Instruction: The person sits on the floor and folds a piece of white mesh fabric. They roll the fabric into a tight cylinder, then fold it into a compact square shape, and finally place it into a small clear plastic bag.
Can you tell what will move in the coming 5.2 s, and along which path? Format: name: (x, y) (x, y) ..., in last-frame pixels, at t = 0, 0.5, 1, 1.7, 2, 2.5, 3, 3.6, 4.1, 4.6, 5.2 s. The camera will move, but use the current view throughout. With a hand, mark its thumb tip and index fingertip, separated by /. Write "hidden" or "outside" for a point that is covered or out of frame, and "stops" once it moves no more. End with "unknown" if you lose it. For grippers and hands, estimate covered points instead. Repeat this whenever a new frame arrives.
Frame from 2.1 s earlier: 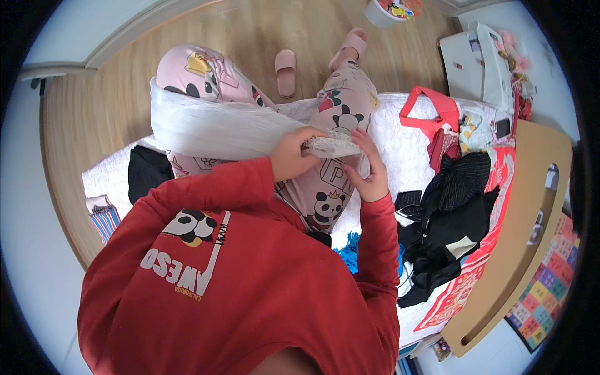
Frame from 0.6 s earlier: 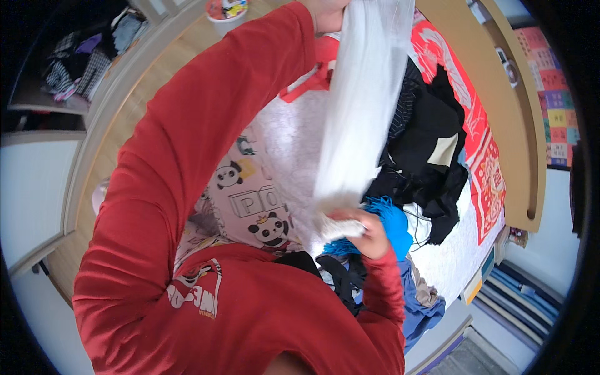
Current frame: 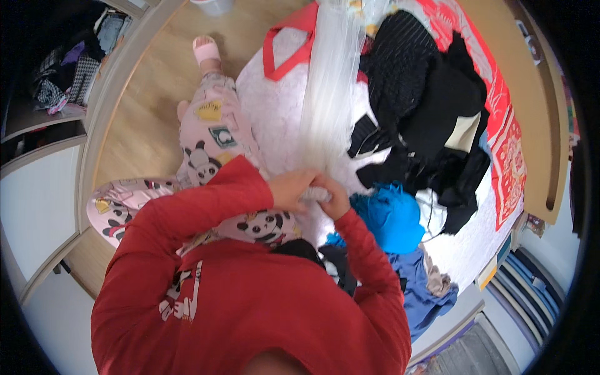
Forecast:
white mesh fabric: (330, 94) (333, 95) (330, 97) (331, 110) (329, 89) (328, 82) (315, 88) (305, 86) (308, 89) (317, 90) (321, 88)
left hand: (310, 198)/(319, 176) (308, 170)/(309, 162) (308, 175)/(309, 160) (311, 131)/(312, 128) (296, 82)/(298, 79) (299, 56)/(305, 58) (278, 49)/(283, 50) (263, 30)/(266, 31) (264, 32)/(267, 32) (267, 26)/(272, 30) (282, 42)/(281, 40)
right hand: (317, 195)/(313, 181) (320, 167)/(321, 162) (318, 174)/(321, 170) (350, 67)/(361, 69) (348, 49)/(352, 48) (346, 48)/(347, 44) (314, 39)/(320, 37) (313, 40)/(313, 36) (316, 23)/(332, 23) (427, 51)/(423, 37) (368, 9)/outside

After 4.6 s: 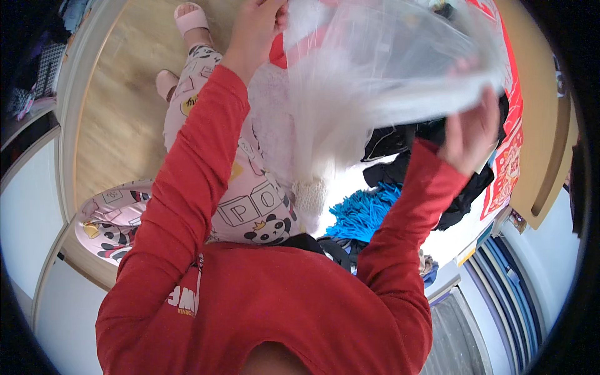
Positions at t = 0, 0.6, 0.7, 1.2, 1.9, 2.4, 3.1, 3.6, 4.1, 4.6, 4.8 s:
white mesh fabric: (342, 94) (343, 85) (343, 75) (354, 68) (340, 72) (340, 100) (345, 171) (359, 151) (353, 162) (360, 170) (355, 168)
left hand: outside (295, 14)/(292, 10) (312, 7)/outside (376, 17)/(408, 8) outside outside outside (385, 9)/(380, 13) (371, 24)/(374, 11) (336, 154)/(339, 129) (334, 146)/(330, 126)
right hand: (484, 87)/(480, 64) (429, 9)/outside (432, 13)/outside (459, 60)/(458, 19) outside (501, 118)/(508, 102) (492, 320)/(502, 310) (502, 295)/(506, 294) (504, 294)/(515, 280) (518, 275)/(527, 264) (514, 269)/(524, 259)

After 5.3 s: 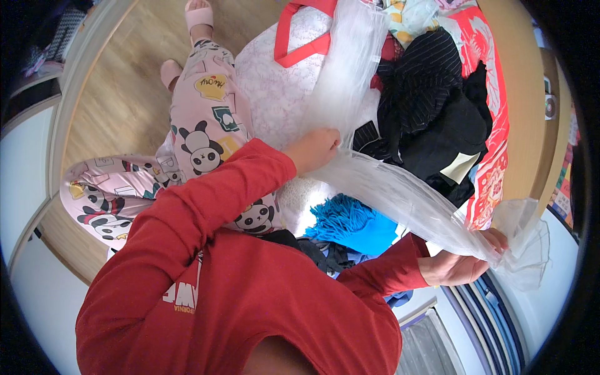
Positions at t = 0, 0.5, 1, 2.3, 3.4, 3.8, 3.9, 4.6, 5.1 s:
white mesh fabric: (345, 161) (355, 122) (334, 96) (331, 107) (332, 93) (328, 92) (330, 93) (327, 109) (325, 115)
left hand: (329, 144)/(328, 140) (350, 177)/(353, 149) (327, 158)/(324, 149) (322, 87)/(319, 66) (354, 16)/(360, 12) (344, 13)/outside (345, 14)/outside (311, 142)/(328, 141) (307, 151)/(322, 149)
right hand: (494, 256)/(506, 247) (480, 143)/(480, 123) (371, 9)/(383, 10) (303, 187)/(300, 176) (341, 104)/(352, 101) (342, 108)/(346, 108) (341, 111)/(345, 109) (326, 160)/(336, 155) (317, 197)/(314, 188)

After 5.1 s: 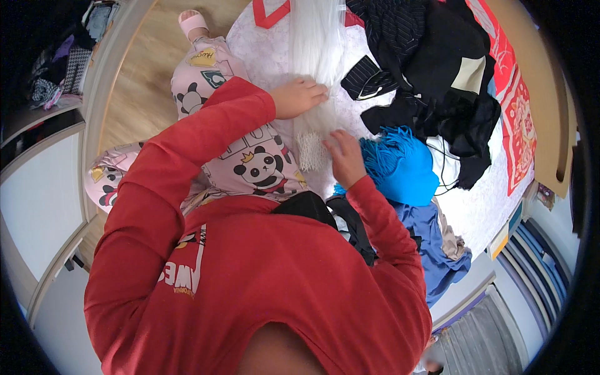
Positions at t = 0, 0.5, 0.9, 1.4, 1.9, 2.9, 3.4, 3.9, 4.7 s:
white mesh fabric: (317, 64) (316, 62) (318, 56) (315, 46) (315, 41) (316, 33) (319, 27) (312, 14) (313, 21)
left hand: (311, 102)/(325, 97) (308, 110)/(321, 103) (304, 116)/(316, 107) (309, 123)/(314, 115) (314, 127)/(322, 119) (306, 96)/(309, 86) (311, 92)/(317, 78) (311, 93)/(321, 81) (285, 29)/(285, 20)
right hand: (335, 149)/(329, 138) (323, 148)/(315, 137) (320, 118)/(321, 110) (334, 98)/(338, 96) (317, 84)/(328, 78) (320, 76)/(321, 75) (326, 83)/(331, 83) (324, 29)/(330, 28) (321, 61)/(323, 53)

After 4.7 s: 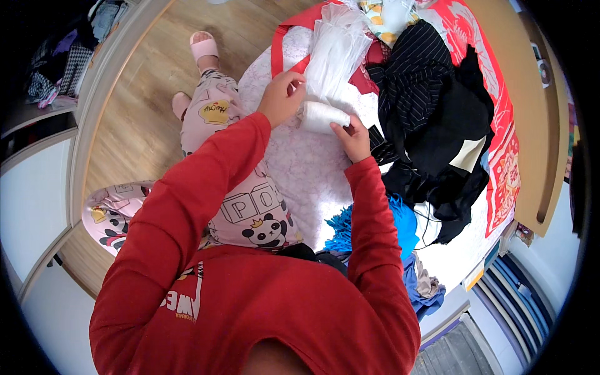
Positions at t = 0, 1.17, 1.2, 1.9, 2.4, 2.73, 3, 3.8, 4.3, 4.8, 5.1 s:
white mesh fabric: (330, 80) (333, 83) (333, 82) (328, 85) (329, 81) (318, 108) (299, 146) (159, 252) (137, 246) (125, 244) (127, 248)
left hand: (303, 86)/(303, 74) (302, 118)/(312, 114) (303, 118)/(312, 114) (313, 122)/(318, 113) (310, 116)/(300, 115) (311, 120)/(310, 123) (295, 150)/(304, 130) (176, 265)/(176, 256) (152, 263)/(144, 240) (128, 257)/(123, 230) (132, 261)/(130, 231)
right hand: (331, 124)/(335, 116) (335, 109)/(333, 110) (335, 109)/(334, 110) (336, 124)/(348, 112) (329, 102)/(338, 104) (313, 134)/(316, 139) (308, 163)/(308, 155) (162, 277)/(145, 231) (113, 198)/(110, 178) (153, 234)/(130, 210) (163, 261)/(137, 270)

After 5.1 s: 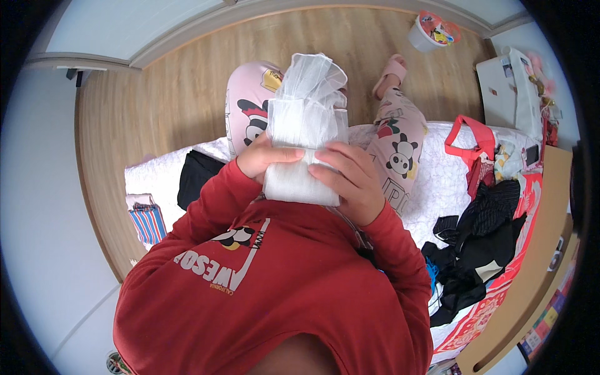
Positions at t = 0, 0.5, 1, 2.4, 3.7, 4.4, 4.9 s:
white mesh fabric: (306, 139) (306, 155) (312, 146) (301, 153) (297, 163) (299, 171) (316, 178)
left hand: (301, 154)/(310, 129) (299, 144)/(315, 149) (304, 178)/(320, 154) (292, 162)/(303, 142) (279, 196)/(282, 145) (280, 192)/(296, 149) (279, 195)/(304, 191)
right hand: (333, 184)/(318, 168) (327, 196)/(313, 174) (325, 181)/(332, 167) (321, 168)/(327, 136) (340, 146)/(342, 135) (341, 166)/(346, 153) (347, 146)/(345, 133)

